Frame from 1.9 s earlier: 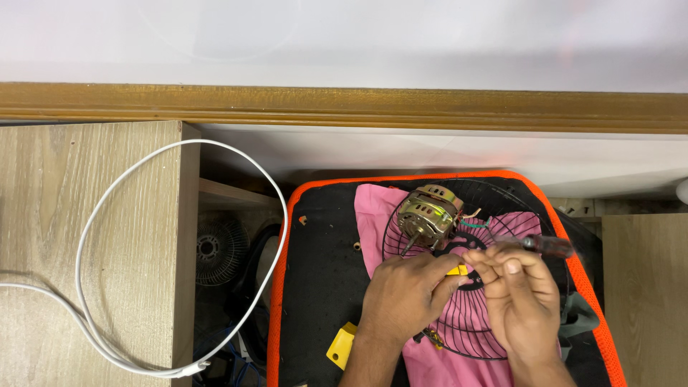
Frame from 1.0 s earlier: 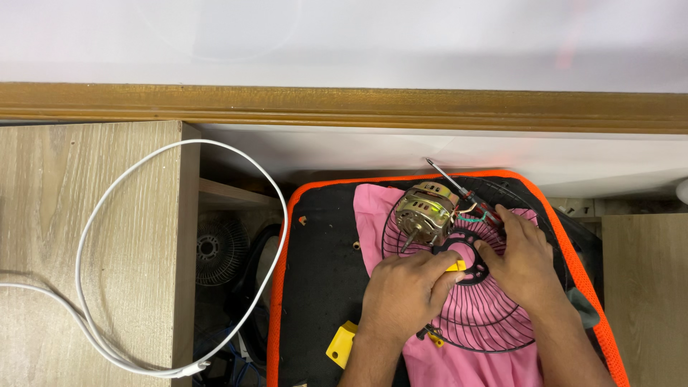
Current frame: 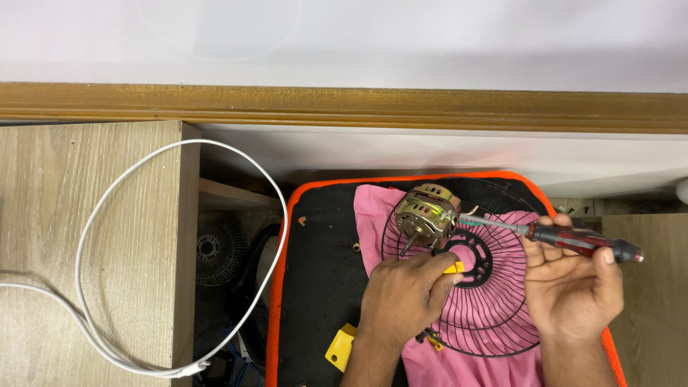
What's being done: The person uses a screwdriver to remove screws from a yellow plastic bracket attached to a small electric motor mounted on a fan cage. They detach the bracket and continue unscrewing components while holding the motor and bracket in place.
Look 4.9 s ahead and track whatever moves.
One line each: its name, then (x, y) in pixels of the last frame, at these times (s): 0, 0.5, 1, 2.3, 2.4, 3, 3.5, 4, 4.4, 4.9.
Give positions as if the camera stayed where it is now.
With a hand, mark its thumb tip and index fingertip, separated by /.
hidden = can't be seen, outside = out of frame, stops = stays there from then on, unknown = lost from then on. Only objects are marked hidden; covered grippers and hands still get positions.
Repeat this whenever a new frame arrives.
red and black screwdriver: (554, 235) (546, 249) (546, 248) (555, 244) (555, 244) (557, 241) (559, 244) (562, 253) (567, 254) (558, 235)
left hand: (459, 276)/(453, 263) (456, 274)/(451, 260) (471, 284)/(467, 257) (467, 278)/(461, 260) stops
right hand: (607, 250)/(573, 236) (561, 239)/(549, 222) (560, 243)/(560, 221) (573, 237)/(575, 216) (574, 239)/(572, 218) (567, 242)/(548, 224) (561, 243)/(537, 242) (576, 246)/(537, 258) (564, 254)/(535, 242) (562, 244)/(543, 226)

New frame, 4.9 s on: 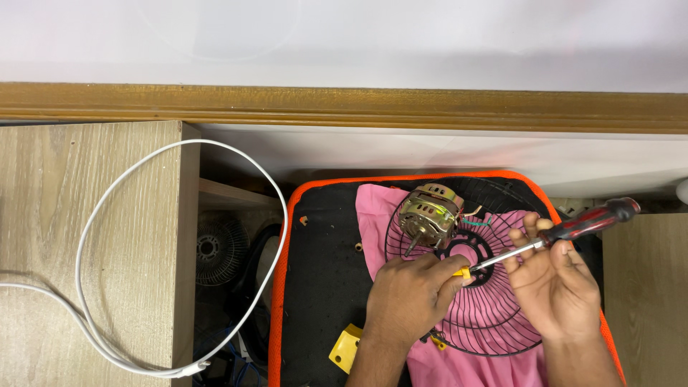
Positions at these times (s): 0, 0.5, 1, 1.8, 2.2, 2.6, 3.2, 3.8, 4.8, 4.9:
red and black screwdriver: (559, 234) (561, 246) (491, 245) (492, 262) (489, 259) (487, 258) (483, 248) (490, 242) stops
left hand: (470, 280)/(460, 263) (469, 280)/(463, 263) (465, 276)/(454, 259) (463, 277)/(455, 262) (458, 280)/(454, 256) (459, 282)/(452, 256) (455, 274)/(448, 249) (463, 270)/(457, 247) stops
right hand: (562, 243)/(543, 226) (570, 246)/(538, 232) (476, 264)/(464, 260) (471, 273)/(467, 269) (471, 274)/(466, 267) (471, 274)/(465, 272) (468, 263)/(462, 260) (478, 258)/(472, 258) stops

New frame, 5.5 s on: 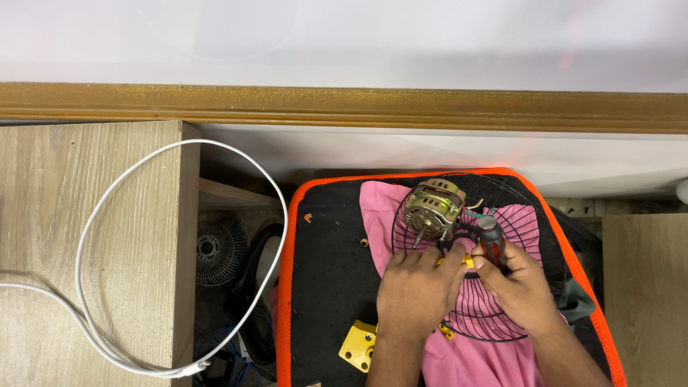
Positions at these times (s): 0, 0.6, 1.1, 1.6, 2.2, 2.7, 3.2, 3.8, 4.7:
red and black screwdriver: (492, 243) (490, 242) (497, 243) (504, 244) (525, 271) (493, 265) (495, 265) (490, 275) (491, 274)
small yellow plastic clip: (470, 261) (471, 261) (476, 264) (477, 267) (486, 296) (469, 293) (467, 290) (462, 291) (467, 290)
left hand: (465, 270)/(457, 245) (466, 270)/(459, 244) (468, 267)/(460, 245) (460, 272)/(470, 247) (473, 298)/(479, 280) (461, 297)/(459, 283) (463, 293)/(453, 285) (455, 295)/(450, 293) (469, 298)/(471, 271)
right hand: (477, 262)/(474, 257) (482, 259)/(474, 253) (483, 259)/(477, 260) (487, 261)/(484, 260) (501, 296)/(498, 286) (479, 298)/(469, 277) (482, 287)/(464, 278) (468, 301)/(457, 278) (481, 291)/(465, 289)

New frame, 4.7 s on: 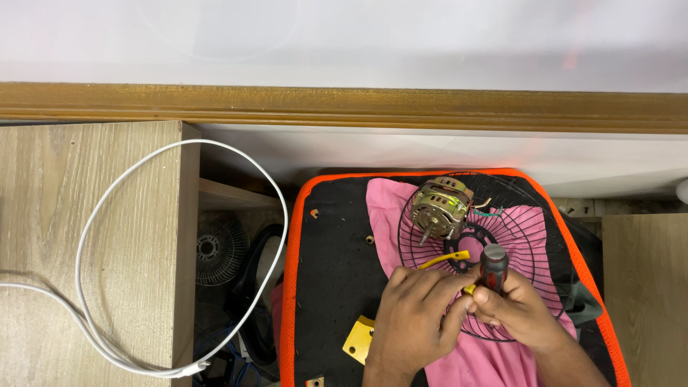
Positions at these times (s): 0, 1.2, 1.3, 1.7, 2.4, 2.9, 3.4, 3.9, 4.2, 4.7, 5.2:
red and black screwdriver: (493, 273) (495, 253) (510, 253) (533, 248) (552, 251) (556, 263) (577, 264) (579, 264) (581, 267) (576, 257) (581, 260)
small yellow plastic clip: (470, 289) (475, 285) (476, 288) (480, 303) (476, 302) (481, 303) (485, 303) (492, 305) stops
left hand: (472, 298)/(474, 270) (476, 299)/(467, 293) (475, 302)/(468, 295) (479, 307)/(474, 299) (476, 308)/(467, 303) (476, 309)/(467, 303) (483, 307)/(480, 296) (491, 310)/(487, 296) (492, 310)/(487, 295) (475, 309)/(489, 293) (478, 309)/(491, 292)
right hand: (483, 290)/(468, 288) (488, 281)/(473, 268) (510, 269)/(492, 247) (548, 244)/(521, 235) (567, 247)/(547, 248) (561, 268)/(545, 248) (592, 270)/(573, 259) (599, 270)/(578, 261) (598, 272)/(580, 262) (584, 264)/(561, 260) (589, 270)/(564, 265)

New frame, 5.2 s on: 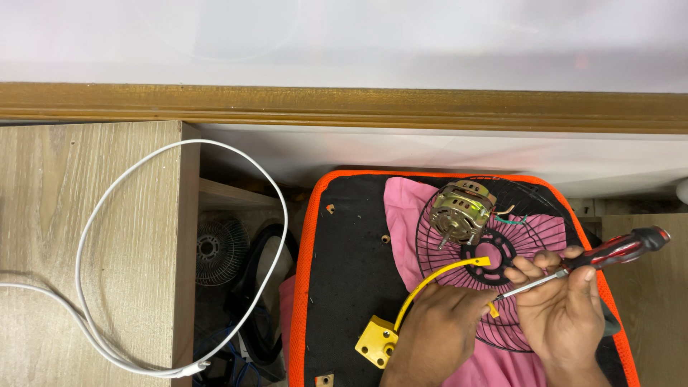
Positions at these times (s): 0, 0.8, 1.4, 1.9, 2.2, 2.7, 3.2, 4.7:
red and black screwdriver: (583, 262) (597, 275) (594, 268) (548, 265) (515, 272) (507, 276) (521, 277) (519, 273)
small yellow plastic clip: (492, 310) (488, 303) (486, 302) (494, 302) (487, 299) (486, 293) (492, 297) (498, 294)
left hand: (478, 311)/(491, 294) (479, 308)/(489, 286) (479, 304)/(486, 283) (494, 314)/(485, 295) (480, 305)/(478, 291) (480, 300)/(478, 284) (488, 308)/(477, 278) (490, 311)/(488, 287)
right hand: (591, 272)/(565, 267) (557, 285)/(563, 276) (558, 279)/(560, 268) (510, 289)/(514, 273) (497, 288)/(491, 280) (493, 297)/(486, 287) (505, 299)/(498, 289) (502, 297)/(495, 286)

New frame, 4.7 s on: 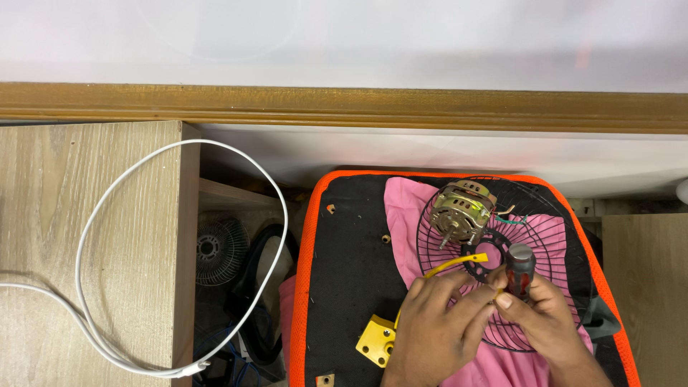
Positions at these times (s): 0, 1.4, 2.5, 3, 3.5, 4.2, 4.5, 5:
red and black screwdriver: (519, 273) (527, 254) (518, 256) (499, 250) (491, 246) (486, 258) stops
curved yellow bracket with square base: (434, 271) (436, 275) (438, 279) (437, 276) (437, 276) (445, 288) (444, 289) (444, 296)
small yellow plastic clip: (499, 295) (511, 261) (503, 261) (514, 266) (513, 261) (521, 266) (520, 274) (519, 304)
left hand: (491, 311)/(489, 287) (460, 281)/(452, 273) (462, 284)/(455, 275) (465, 286)/(456, 274) (465, 286)/(456, 275) (466, 287)/(455, 280) (464, 284)/(455, 279) (463, 283)/(453, 276)
right hand: (502, 297)/(496, 286) (521, 275)/(510, 253) (506, 265)/(492, 260) (490, 272)/(481, 255) (510, 270)/(496, 249) (533, 269)/(519, 255) (534, 272)/(517, 266) (534, 295)/(518, 296)

